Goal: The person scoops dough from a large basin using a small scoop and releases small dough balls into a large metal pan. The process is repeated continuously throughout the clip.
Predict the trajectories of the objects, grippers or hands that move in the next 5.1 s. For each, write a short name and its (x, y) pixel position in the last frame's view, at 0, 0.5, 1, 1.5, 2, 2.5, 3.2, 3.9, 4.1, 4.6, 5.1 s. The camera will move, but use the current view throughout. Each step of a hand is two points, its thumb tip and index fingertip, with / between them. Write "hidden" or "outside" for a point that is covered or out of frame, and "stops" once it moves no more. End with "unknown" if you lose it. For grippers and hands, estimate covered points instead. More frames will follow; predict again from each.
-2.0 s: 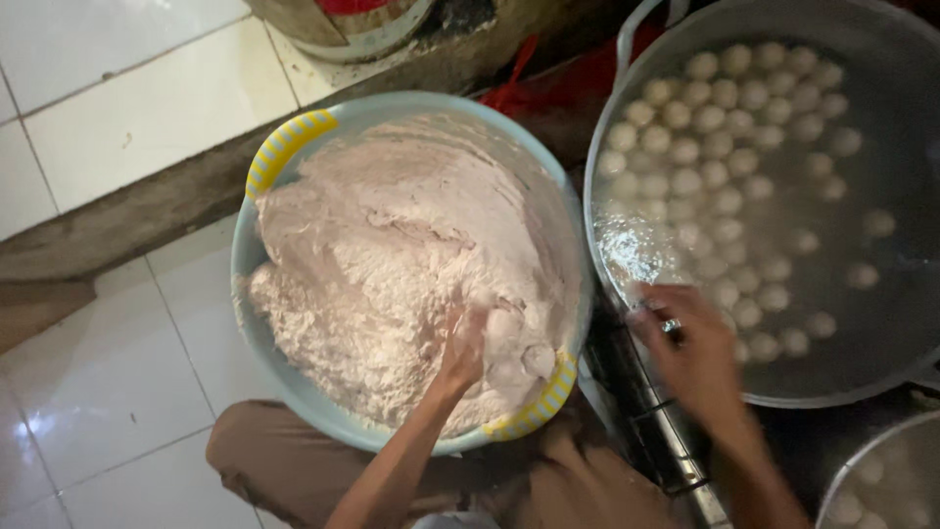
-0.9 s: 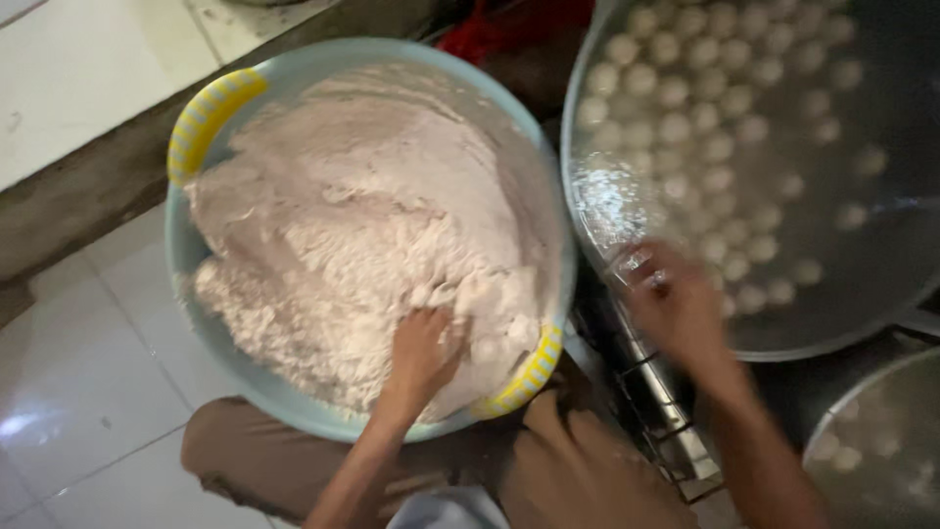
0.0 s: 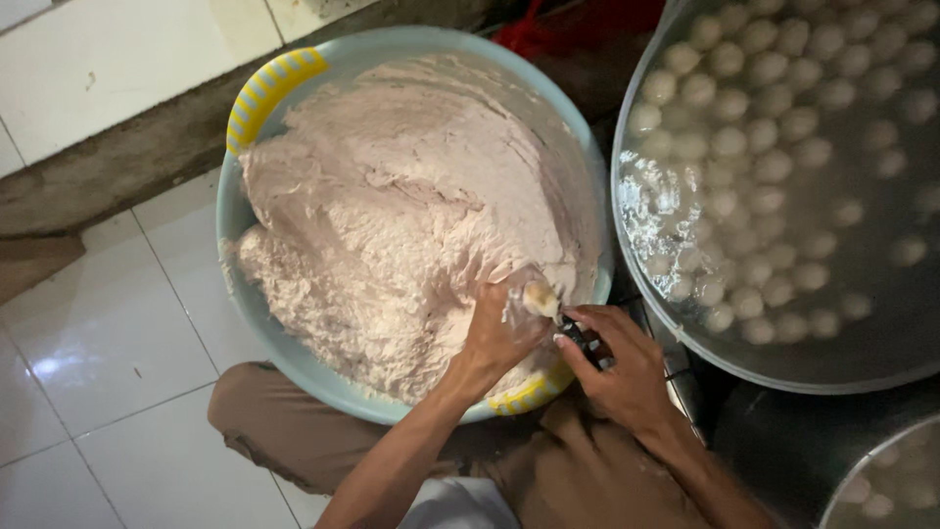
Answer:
small scoop with black handle: (576, 334) (590, 364) (712, 282) (787, 242) (584, 328) (602, 379) (596, 314) (589, 365) (593, 375) (865, 216) (902, 208)
dough ball: (535, 298) (545, 304) (695, 230) hidden hidden hidden hidden hidden hidden hidden hidden
dough ball: hidden hidden hidden hidden (552, 302) (551, 323) hidden hidden hidden hidden hidden
dough ball: hidden hidden hidden hidden hidden hidden (528, 308) (547, 312) (545, 324) (852, 175) hidden
left hand: (554, 306)/(551, 294) (547, 313)/(541, 294) (500, 301)/(498, 284) (518, 306)/(525, 276) (564, 308)/(559, 293) (542, 315)/(530, 298) (523, 308)/(518, 304) (544, 321)/(536, 302) (530, 314)/(522, 300) (488, 315)/(477, 302) (492, 310)/(507, 279)
right hand: (566, 337)/(574, 307) (574, 337)/(565, 332) (720, 272)/(702, 272) (773, 243)/(783, 216) (581, 341)/(581, 317) (591, 354)/(578, 344) (588, 323)/(593, 289) (580, 342)/(567, 331) (582, 349)/(567, 345) (853, 211)/(859, 192) (892, 206)/(912, 184)

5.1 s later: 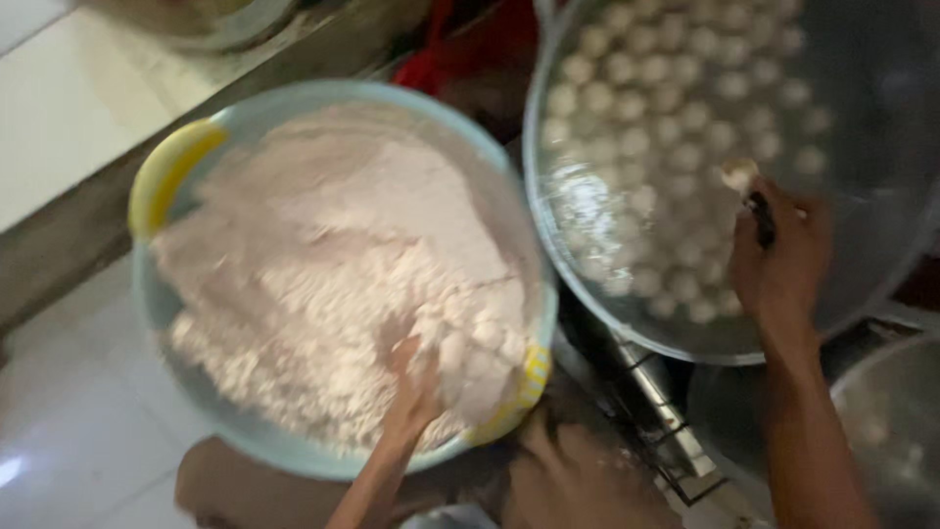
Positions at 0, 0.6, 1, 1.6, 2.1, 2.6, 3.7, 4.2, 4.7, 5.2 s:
small scoop with black handle: (758, 210) (507, 368) (536, 402) (733, 222) (550, 329) (526, 377) (729, 202) (524, 342) (528, 392) (531, 412)
dough ball: hidden (474, 352) (486, 355) (715, 190) hidden hidden hidden hidden hidden hidden
dough ball: hidden hidden hidden hidden hidden hidden hidden (475, 332) (484, 347) (476, 371)
left hand: (439, 365)/(446, 332) (484, 358)/(476, 340) (485, 374)/(472, 348) (450, 366)/(439, 346) (475, 342)/(470, 327) (489, 362)/(479, 337) (443, 382)/(433, 355) (490, 341)/(485, 335) (487, 366)/(480, 342) (458, 371)/(453, 353)
right hand: (750, 210)/(760, 188) (509, 383)/(507, 359) (518, 376)/(507, 371) (728, 215)/(723, 211) (542, 342)/(547, 308) (516, 377)/(509, 362) (723, 207)/(732, 187) (527, 353)/(528, 326) (514, 371)/(504, 362) (508, 393)/(500, 390)

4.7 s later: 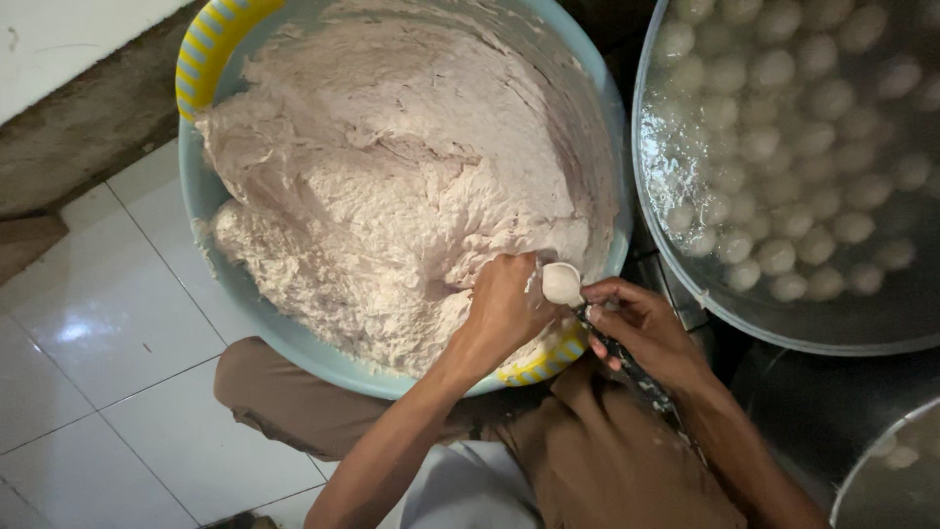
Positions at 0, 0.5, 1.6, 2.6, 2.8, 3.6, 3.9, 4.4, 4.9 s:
small scoop with black handle: (604, 338) (606, 359) (660, 269) (613, 334) (745, 219) (616, 278) (583, 302) (597, 347) (809, 203)
dough ball: (561, 282) (548, 306) hidden hidden hidden hidden hidden hidden hidden
dough ball: hidden hidden hidden (564, 281) (720, 182) hidden hidden hidden hidden
dough ball: hidden hidden hidden hidden hidden (524, 266) (550, 276) (546, 292) (785, 162)
left hand: (565, 304)/(561, 276) (525, 303)/(521, 282) (520, 286)/(524, 264) (511, 292)/(504, 268) (484, 298)/(472, 284) (536, 277)/(531, 261) (564, 291)/(559, 275) (546, 308)/(543, 279) (500, 296)/(487, 281)
right hand: (592, 313)/(580, 302) (583, 336)/(571, 330) (649, 279)/(663, 241) (603, 312)/(589, 298) (741, 219)/(727, 202) (613, 292)/(620, 259) (584, 318)/(586, 287) (585, 323)/(570, 312) (807, 204)/(811, 181)

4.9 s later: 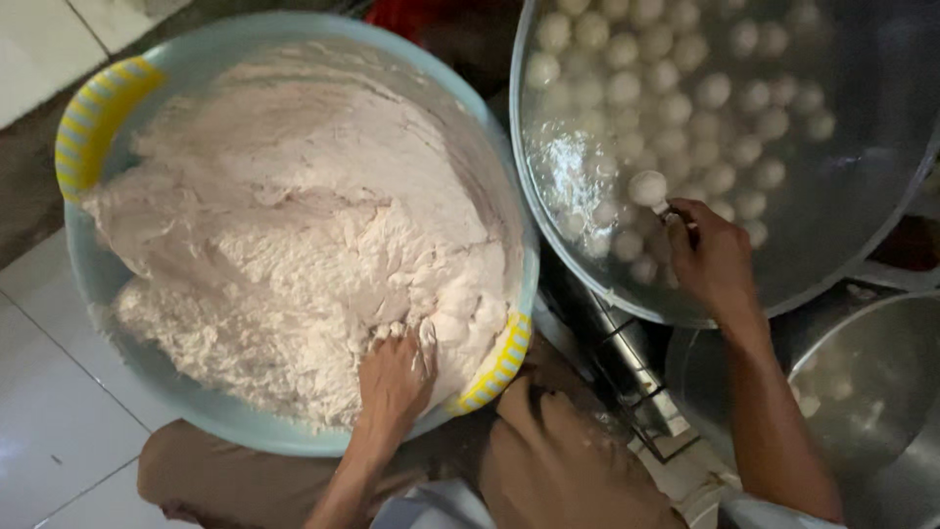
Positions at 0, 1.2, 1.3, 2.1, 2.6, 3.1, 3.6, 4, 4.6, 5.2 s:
small scoop with black handle: (674, 219) (518, 364) (521, 370) (688, 200) (507, 330) (516, 365) (564, 306) (659, 178) (493, 340) (512, 372)
dough ball: hidden hidden hidden hidden (450, 318) (471, 327) (535, 274) hidden hidden hidden
dough ball: hidden hidden hidden hidden hidden hidden hidden hidden (458, 317) (459, 336)
left hand: (429, 346)/(416, 333) (481, 346)/(474, 324) (476, 348)/(466, 325) (436, 348)/(426, 333) (471, 326)/(461, 320) (476, 345)/(472, 317) (431, 345)/(429, 313) (431, 350)/(419, 327) (471, 325)/(463, 304) (461, 340)/(444, 321)
right hand: (672, 220)/(672, 200) (510, 355)/(500, 344) (508, 358)/(499, 350) (687, 210)/(691, 182) (503, 342)/(508, 311) (505, 353)/(496, 344) (568, 298)/(553, 288) (656, 190)/(661, 160) (486, 349)/(489, 317) (495, 364)/(487, 354)

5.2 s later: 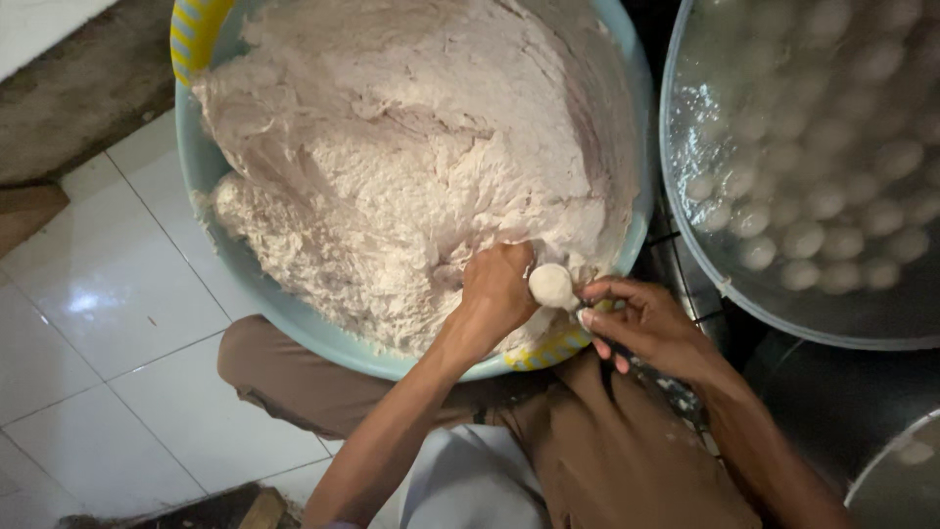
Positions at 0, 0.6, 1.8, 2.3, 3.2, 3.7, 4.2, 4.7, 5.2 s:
small scoop with black handle: (601, 334) (762, 140) (580, 292) (592, 315) (786, 85) (589, 289) (599, 311) (694, 246) (773, 133)
dough ball: hidden hidden hidden hidden hidden (539, 261) (559, 270) (671, 203) hidden
left hand: (548, 289)/(533, 265) (489, 222)/(481, 210) (557, 273)/(549, 256) (552, 293)/(546, 267) (511, 276)/(496, 244) (558, 263)/(549, 252) (559, 283)/(551, 260) (511, 269)/(503, 246) (512, 275)/(503, 258)
right hand: (585, 321)/(574, 309) (738, 148)/(751, 109) (577, 307)/(582, 276) (584, 312)/(578, 303) (777, 95)/(790, 57) (580, 298)/(587, 265) (591, 305)/(582, 292) (702, 240)/(691, 228) (757, 145)/(769, 106)

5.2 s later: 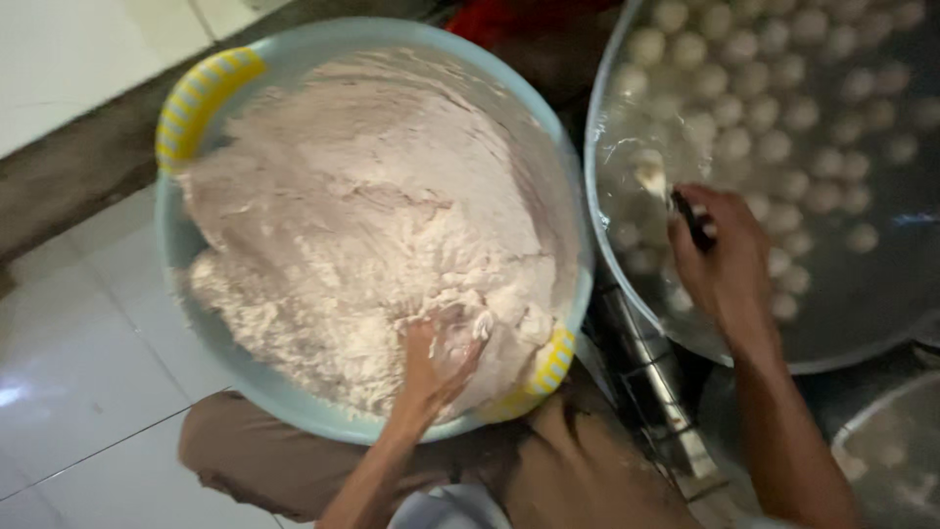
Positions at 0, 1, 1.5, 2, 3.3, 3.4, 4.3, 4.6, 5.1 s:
small scoop with black handle: (681, 209) (561, 379) (700, 196) (652, 258) (697, 188) (694, 180) (543, 333) (554, 365) (700, 241)
dough ball: hidden (509, 331) (673, 164) hidden hidden hidden hidden hidden hidden
dough ball: hidden hidden hidden hidden (675, 154) (653, 160) hidden hidden hidden
dough ball: hidden hidden hidden hidden hidden hidden (510, 312) (510, 319) (678, 207)
left hand: (476, 338)/(467, 322) (503, 331)/(488, 319) (463, 337)/(450, 329) (490, 313)/(495, 301) (457, 334)/(446, 327) (463, 343)/(448, 330) (523, 322)/(513, 302) (509, 330)/(500, 314) (456, 340)/(443, 328)
right hand: (670, 218)/(674, 188) (548, 356)/(536, 347) (700, 198)/(696, 181) (637, 271)/(646, 239) (694, 195)/(689, 180) (686, 189)/(686, 165) (545, 348)/(543, 321) (545, 349)/(534, 341) (704, 242)/(689, 236)

